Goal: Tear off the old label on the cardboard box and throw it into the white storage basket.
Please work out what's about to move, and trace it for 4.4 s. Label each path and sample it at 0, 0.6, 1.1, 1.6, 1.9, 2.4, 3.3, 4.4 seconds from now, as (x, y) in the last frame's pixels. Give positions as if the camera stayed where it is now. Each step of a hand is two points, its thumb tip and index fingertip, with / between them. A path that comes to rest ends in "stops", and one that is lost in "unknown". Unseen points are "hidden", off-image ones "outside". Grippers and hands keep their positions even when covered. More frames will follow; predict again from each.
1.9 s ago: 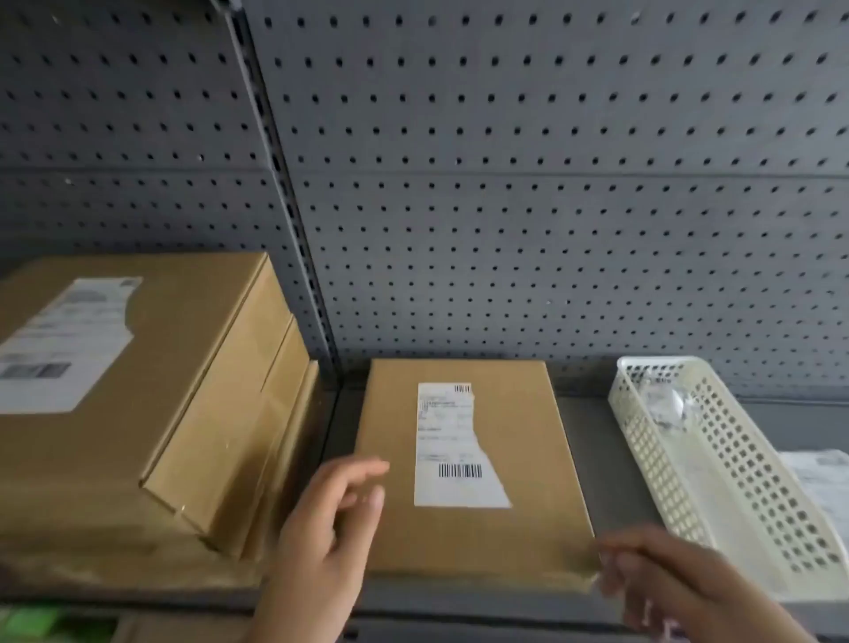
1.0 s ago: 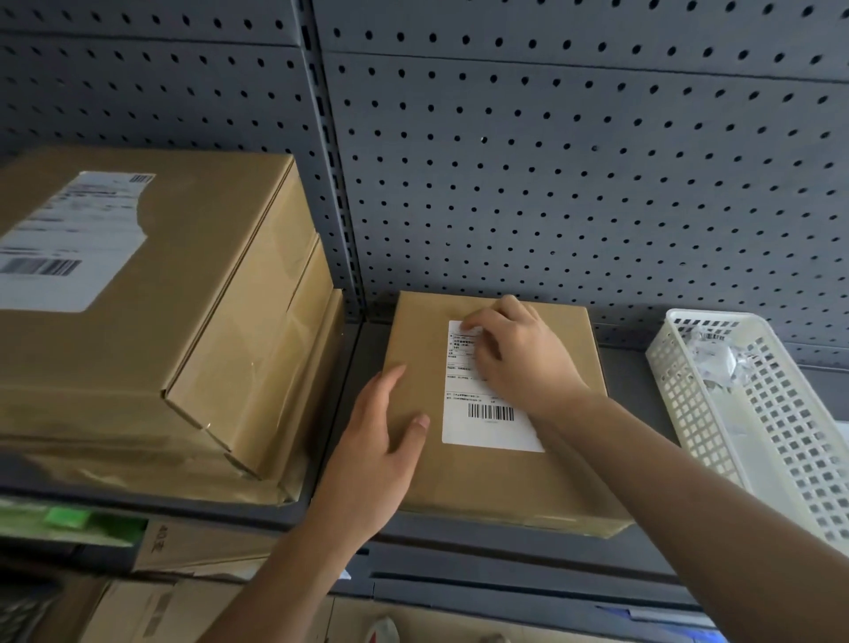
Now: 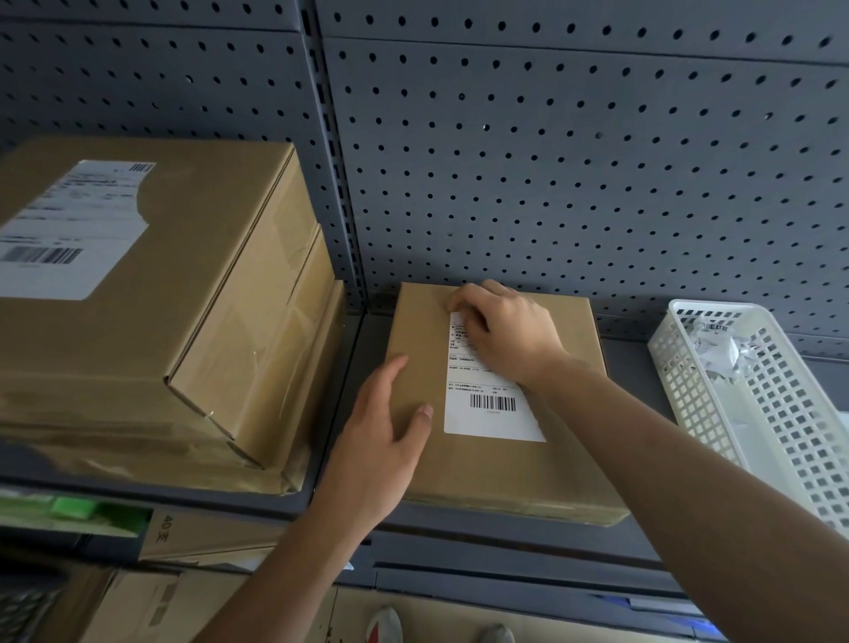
torn old shipping label: (482, 383) (480, 383) (481, 383) (482, 382) (482, 383) (484, 382) (488, 392) (492, 405)
left hand: (427, 400)/(406, 349) (426, 400)/(406, 351) (429, 400)/(397, 345) (431, 398)/(379, 343) (431, 399)/(379, 344) (429, 398)/(379, 348) (426, 400)/(386, 336) (427, 399)/(399, 343)
right hand: (472, 308)/(457, 307) (473, 306)/(457, 307) (468, 309)/(451, 305) (469, 313)/(454, 308) (463, 314)/(453, 311) (471, 311)/(461, 309) (517, 341)/(501, 340) (520, 375)/(510, 381)

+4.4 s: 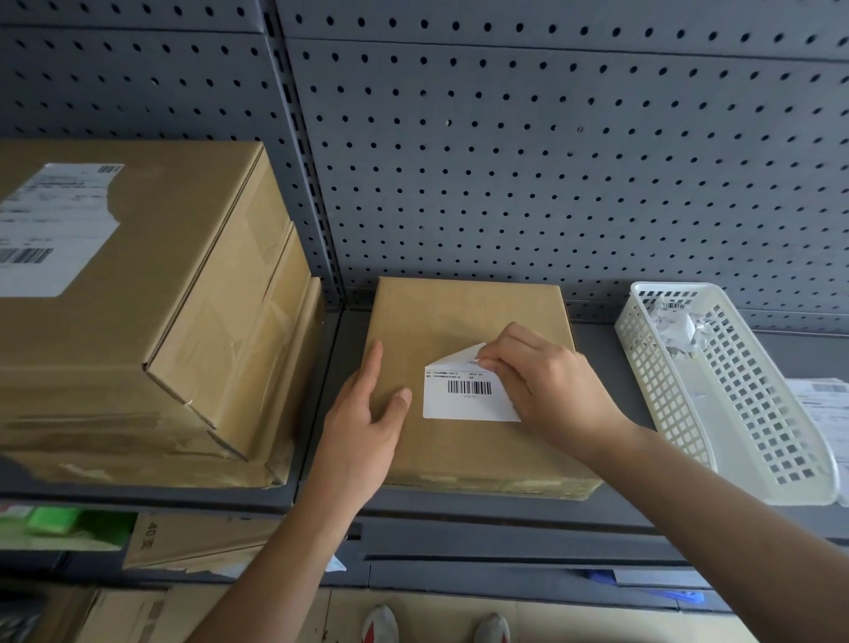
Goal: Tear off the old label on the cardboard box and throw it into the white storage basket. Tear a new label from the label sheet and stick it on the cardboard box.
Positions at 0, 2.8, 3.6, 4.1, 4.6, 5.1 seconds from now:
torn old shipping label: (467, 386) (728, 318) (687, 324) (696, 323) (703, 336) (703, 336)
left hand: (406, 385)/(376, 333) (390, 391)/(377, 337) (425, 379)/(404, 335) (428, 377)/(405, 333) (583, 363)/(576, 309) outside
right hand: (492, 355)/(484, 363) (737, 328)/(716, 309) (707, 315)/(688, 318) (727, 296)/(701, 301) outside outside

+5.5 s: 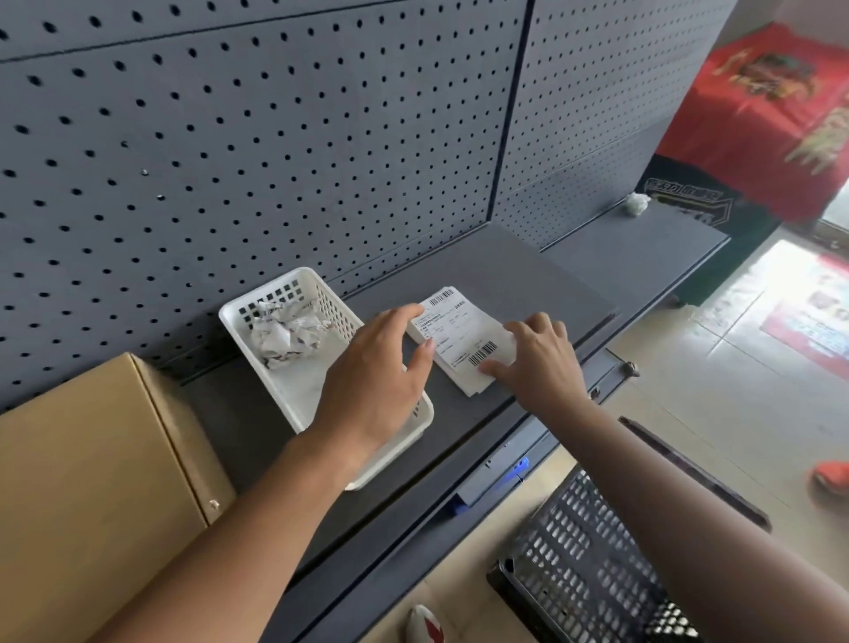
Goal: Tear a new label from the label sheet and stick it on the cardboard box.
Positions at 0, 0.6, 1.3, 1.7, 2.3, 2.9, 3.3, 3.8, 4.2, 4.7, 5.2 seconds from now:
new white shipping label: (463, 338) (471, 311) (475, 299) (474, 299) (475, 294) (492, 320) (500, 334) (491, 347) (497, 349) (488, 351) (471, 347)
left hand: (428, 337)/(421, 302) (466, 334)/(451, 344) (467, 335)/(478, 340) (464, 336)/(477, 347) (462, 334)/(474, 337) (484, 362)/(490, 369) (425, 287)/(448, 300) (442, 299)/(451, 302) (446, 298)/(459, 306) (449, 301)/(453, 304) (439, 297)/(441, 303)
right hand: (481, 362)/(508, 320) (531, 319)/(525, 303) (532, 321)/(526, 305) (532, 323)/(526, 307) (531, 324)/(525, 308) (504, 285)/(500, 256) (517, 300)/(509, 254) (527, 286)/(514, 273) (517, 279)/(508, 268) (450, 304)/(442, 294) (451, 306)/(442, 291)

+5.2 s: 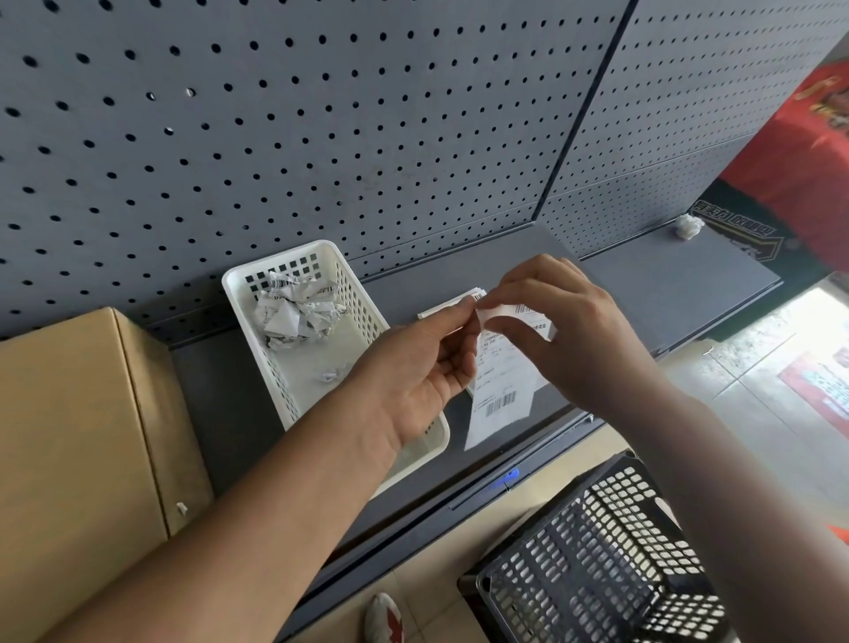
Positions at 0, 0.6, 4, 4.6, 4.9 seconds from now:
new white shipping label: (505, 371) (495, 372) (559, 291) (244, 367) (53, 400)
left hand: (479, 307)/(482, 316) (479, 320)/(460, 310) (323, 128)/(446, 218) (193, 306)/(191, 288) outside
right hand: (493, 321)/(485, 302) (484, 323)/(483, 308) (691, 159)/(761, 104) (246, 220)/(203, 172) (57, 207)/(10, 141)

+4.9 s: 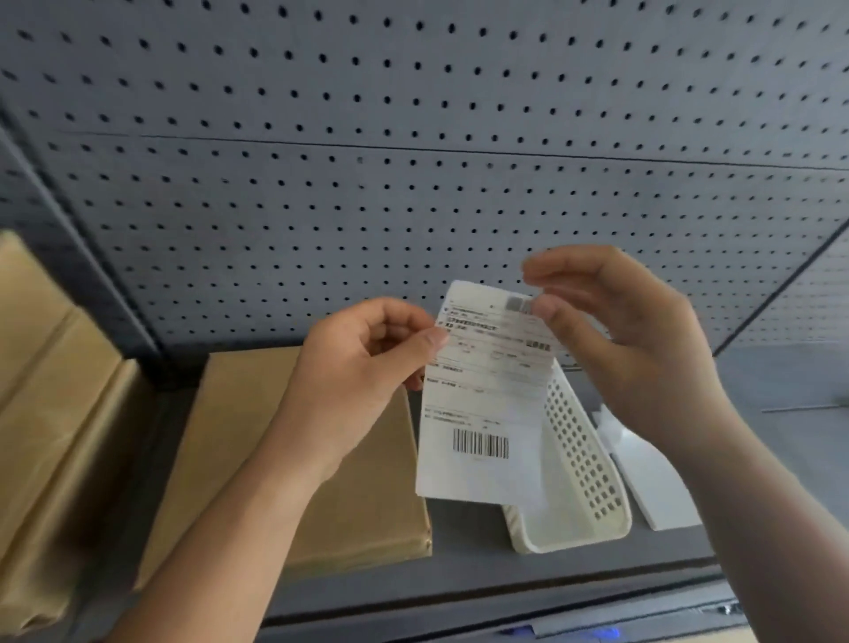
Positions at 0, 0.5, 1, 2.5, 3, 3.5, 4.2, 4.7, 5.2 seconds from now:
new white shipping label: (487, 392) (298, 409) (274, 434) (287, 436) (287, 437) stops
left hand: (428, 337)/(427, 338) (253, 364)/(259, 368) (241, 400)/(242, 402) (282, 410)/(291, 363) (275, 411)/(275, 357) (283, 435)/(290, 373) (256, 452)/(270, 391) (270, 501)/(286, 424) (246, 505)/(279, 424)
right hand: (532, 304)/(527, 274) (383, 371)/(357, 387) (329, 400)/(329, 412) (292, 415)/(305, 377) (324, 410)/(327, 374) (298, 443)/(300, 398) (356, 434)/(350, 395) (293, 484)/(285, 433) (318, 484)/(310, 441)

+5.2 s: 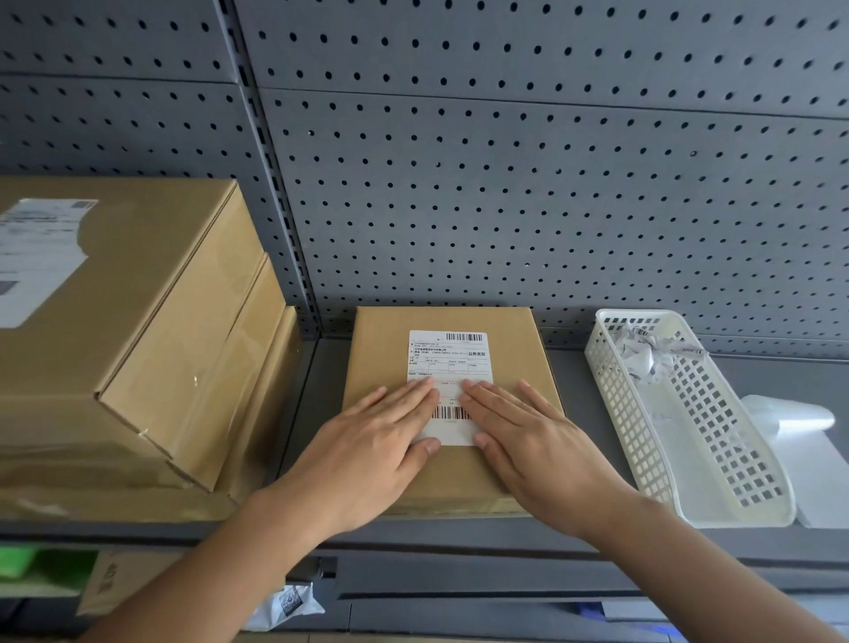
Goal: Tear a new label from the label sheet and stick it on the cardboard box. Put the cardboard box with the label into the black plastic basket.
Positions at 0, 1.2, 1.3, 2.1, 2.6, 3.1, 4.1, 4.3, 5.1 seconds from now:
small flat cardboard box: (451, 406) (451, 406) (451, 406) (451, 406) (451, 406) (451, 406) (451, 406) (455, 411) (525, 385)
new white shipping label: (450, 384) (450, 384) (450, 384) (450, 384) (450, 384) (450, 384) (450, 384) (452, 391) (530, 367)
left hand: (436, 439)/(442, 373) (432, 476)/(431, 415) (426, 474)/(428, 413) (410, 398)/(344, 348) (414, 332)/(345, 314) (433, 386)/(343, 313) (423, 425)/(340, 334) (418, 434)/(341, 334) (472, 387)/(433, 295)
right hand: (482, 432)/(465, 393) (488, 476)/(469, 425) (501, 476)/(481, 427) (507, 408)/(564, 360) (501, 344)/(557, 326) (476, 396)/(540, 311) (488, 442)/(543, 333) (489, 448)/(540, 334) (608, 393)/(652, 344)

